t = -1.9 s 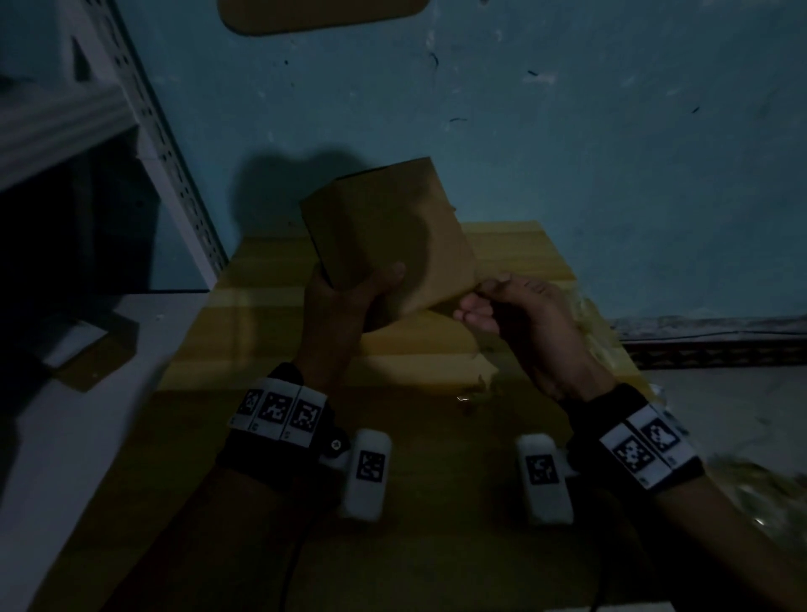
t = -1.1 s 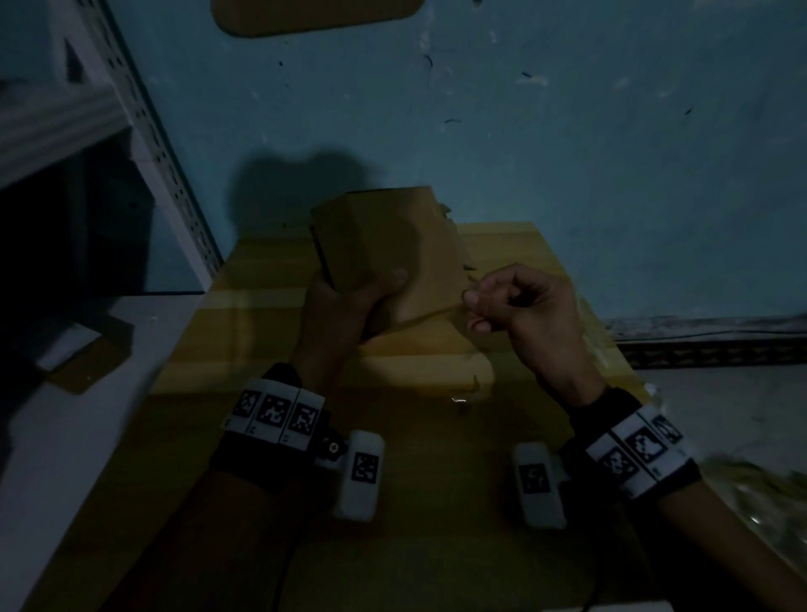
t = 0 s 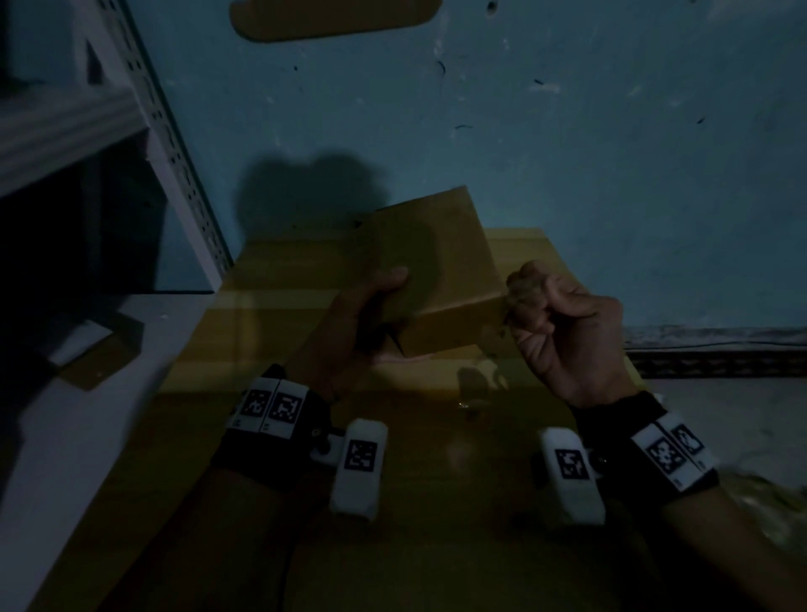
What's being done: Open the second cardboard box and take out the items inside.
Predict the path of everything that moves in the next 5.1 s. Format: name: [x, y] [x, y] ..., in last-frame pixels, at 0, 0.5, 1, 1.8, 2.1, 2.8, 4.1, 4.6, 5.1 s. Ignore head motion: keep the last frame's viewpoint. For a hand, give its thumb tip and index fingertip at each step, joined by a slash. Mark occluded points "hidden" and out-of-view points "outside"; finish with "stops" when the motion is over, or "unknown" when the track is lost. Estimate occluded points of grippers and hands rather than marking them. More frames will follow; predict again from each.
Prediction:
small brown cardboard box: [431, 269] [415, 241] [410, 236] [402, 271] [419, 272] [427, 283] [427, 288] [426, 291] [425, 295]
left hand: [408, 276]/[422, 269] [414, 272]/[406, 249] [400, 270]/[400, 242] [399, 269]/[398, 272] [413, 276]/[407, 277] [418, 279]/[409, 283] [416, 285]/[415, 292] stops
right hand: [536, 280]/[536, 282] [539, 280]/[524, 267] [545, 264]/[528, 275] [475, 300]/[487, 248] [462, 326]/[471, 269] [470, 325]/[472, 272] [466, 329]/[466, 273] [470, 326]/[466, 271] [465, 323]/[464, 275]

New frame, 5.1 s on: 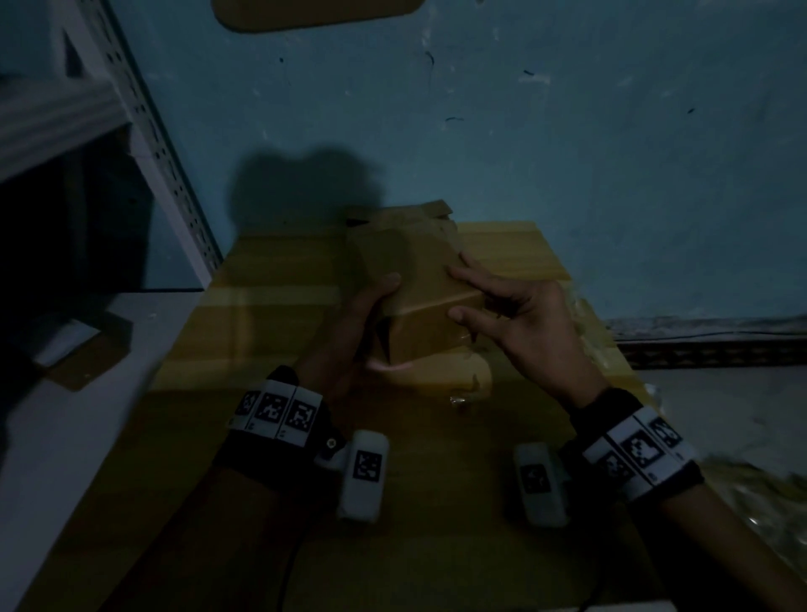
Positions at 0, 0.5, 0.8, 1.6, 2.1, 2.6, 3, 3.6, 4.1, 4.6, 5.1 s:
small brown cardboard box: [415, 289] [415, 282] [414, 281] [412, 280] [415, 279] [410, 281] [417, 284] [403, 283] [397, 276] [405, 272] [392, 259]
left hand: [406, 278]/[402, 292] [409, 274]/[402, 283] [411, 274]/[406, 288] [413, 270]/[403, 282] [396, 265]/[408, 274] [390, 264]/[401, 272] [401, 273]/[400, 287] [371, 264]/[403, 266] [352, 257]/[395, 271] [367, 254]/[405, 271] [365, 248]/[389, 248]
right hand: [455, 316]/[454, 268] [468, 292]/[511, 279] [466, 297]/[493, 304] [477, 301]/[480, 303] [486, 297]/[491, 301] [487, 275]/[483, 297] [463, 304]/[483, 324] [469, 289]/[483, 312] [492, 274]/[520, 297] [537, 240]/[481, 267] [458, 291]/[463, 297]

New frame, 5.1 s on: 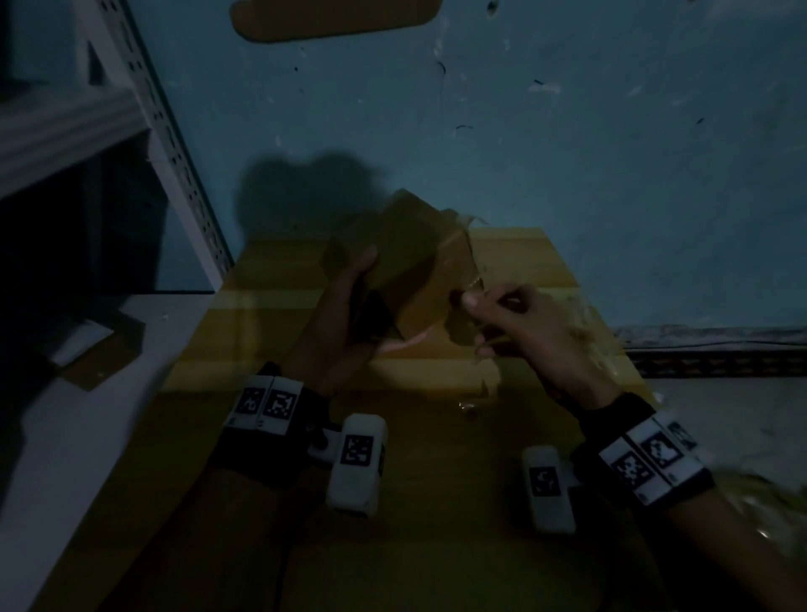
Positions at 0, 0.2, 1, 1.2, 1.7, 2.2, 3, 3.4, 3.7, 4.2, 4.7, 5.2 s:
small brown cardboard box: [403, 265] [426, 265] [416, 259] [416, 259] [417, 278] [428, 292] [438, 298] [436, 300] [434, 302] [431, 291] [408, 271] [410, 254]
left hand: [378, 254]/[401, 254] [404, 260]/[422, 262] [396, 255]/[412, 256] [398, 258]/[414, 258] [387, 258]/[412, 274] [390, 266]/[416, 287] [399, 273]/[423, 294] [399, 277]/[424, 296] [397, 276]/[421, 298] [401, 270]/[427, 291] [364, 264]/[405, 283] [369, 268]/[411, 273]
right hand: [469, 298]/[473, 303] [460, 304]/[455, 323] [482, 287]/[465, 316] [492, 282]/[469, 311] [472, 303]/[477, 293] [459, 317]/[476, 289] [474, 319]/[478, 314] [476, 319]/[478, 321] [468, 320]/[469, 311] [496, 287]/[479, 310] [538, 264]/[519, 264] [516, 318]/[501, 303]

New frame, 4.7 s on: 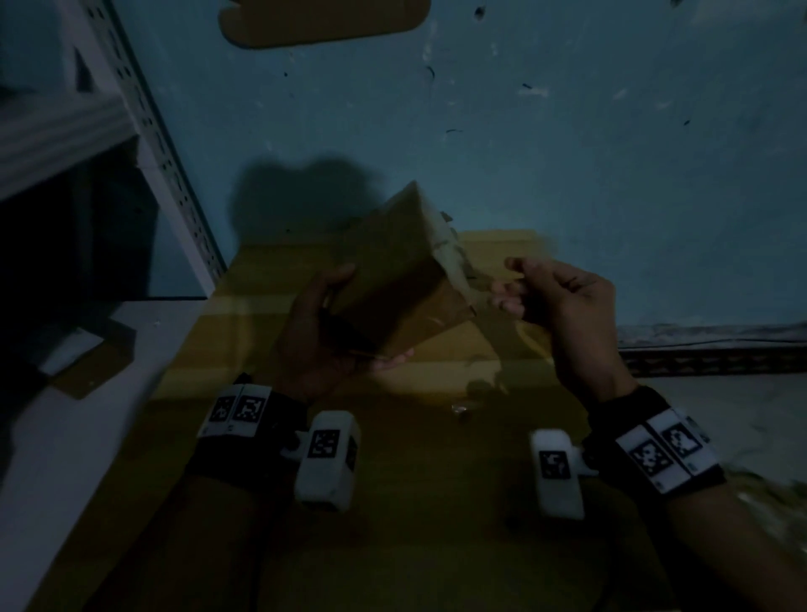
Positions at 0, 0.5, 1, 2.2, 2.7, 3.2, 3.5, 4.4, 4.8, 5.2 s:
small brown cardboard box: [398, 275] [399, 258] [401, 266] [400, 274] stops
strip of clear packing tape: [479, 288] [477, 296] [480, 304] [484, 316] [487, 317] [477, 318] [479, 321] [477, 324] [463, 331] [480, 318]
right hand: [527, 266]/[509, 266] [506, 321]/[492, 305] [503, 317]/[496, 325] [479, 337]/[506, 322] [486, 307]/[499, 326] [484, 323]/[482, 305] [486, 311]/[488, 337] [511, 297]/[483, 331] [484, 348]/[474, 331] [502, 317]/[493, 324]

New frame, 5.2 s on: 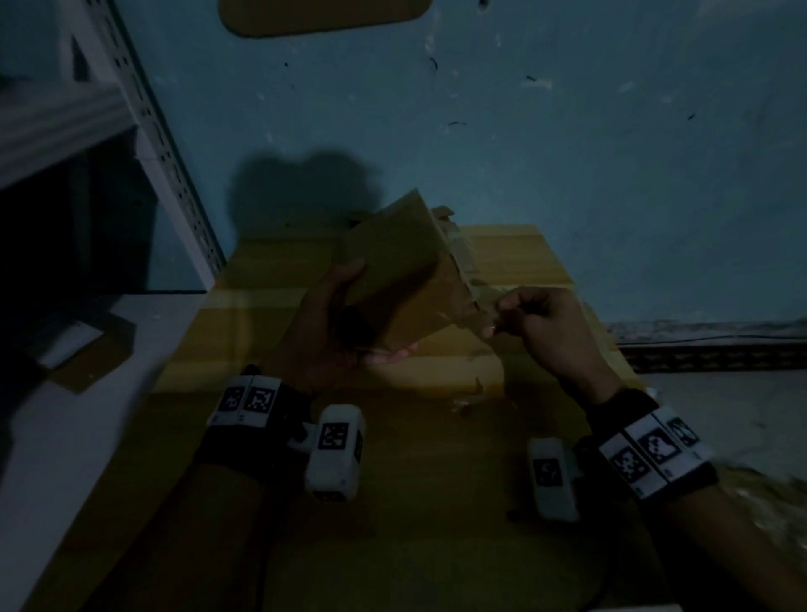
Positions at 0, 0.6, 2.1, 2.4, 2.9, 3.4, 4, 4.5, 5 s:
small brown cardboard box: [403, 274] [409, 266] [406, 271] [397, 252] [402, 265] [407, 281] [371, 256] [353, 255] [369, 265]
strip of clear packing tape: [482, 313] [485, 297] [481, 300] [485, 299] [487, 304] [483, 306] [489, 288] [459, 312] [464, 324]
left hand: [364, 264]/[404, 286] [390, 279]/[403, 278] [390, 282]/[404, 281] [377, 287]/[398, 265] [390, 286]/[397, 273] [380, 287]/[417, 291] [306, 282]/[353, 268] [302, 283]/[351, 275] [330, 279]/[374, 278]
right hand: [504, 312]/[496, 319] [513, 321]/[490, 321] [486, 301]/[489, 299] [493, 296]/[495, 298] [493, 306]/[497, 309] [498, 312]/[494, 309] [517, 289]/[513, 295] [480, 302]/[466, 311] [460, 316]/[478, 333]

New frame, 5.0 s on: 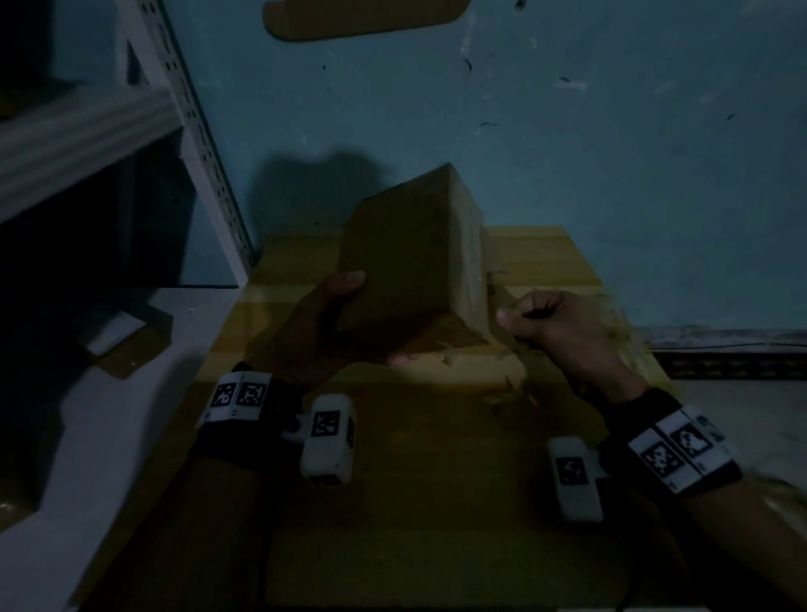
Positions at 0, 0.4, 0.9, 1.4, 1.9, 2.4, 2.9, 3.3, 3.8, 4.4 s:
small brown cardboard box: [412, 262] [417, 264] [398, 244] [404, 250] [409, 246] [419, 252] [423, 250] [428, 253] [436, 262] [461, 302]
strip of clear packing tape: [499, 323] [497, 326] [459, 329] [446, 328] [490, 348] [502, 395] [610, 281] [590, 311] hidden hidden
left hand: [378, 276]/[413, 276] [387, 274]/[405, 270] [368, 258]/[386, 255] [376, 261]/[404, 268] [378, 258]/[401, 263] [391, 263]/[406, 263] [394, 259]/[411, 262] [397, 260]/[411, 262] [410, 262]/[416, 263] [419, 270]/[456, 295]
right hand: [496, 315]/[513, 332] [500, 317]/[498, 325] [479, 341]/[470, 331] [454, 364]/[439, 351] [500, 364]/[489, 343] [516, 405]/[494, 391] [612, 271]/[622, 272] [592, 301]/[599, 327] [524, 282]/[520, 287] [484, 329]/[505, 261]

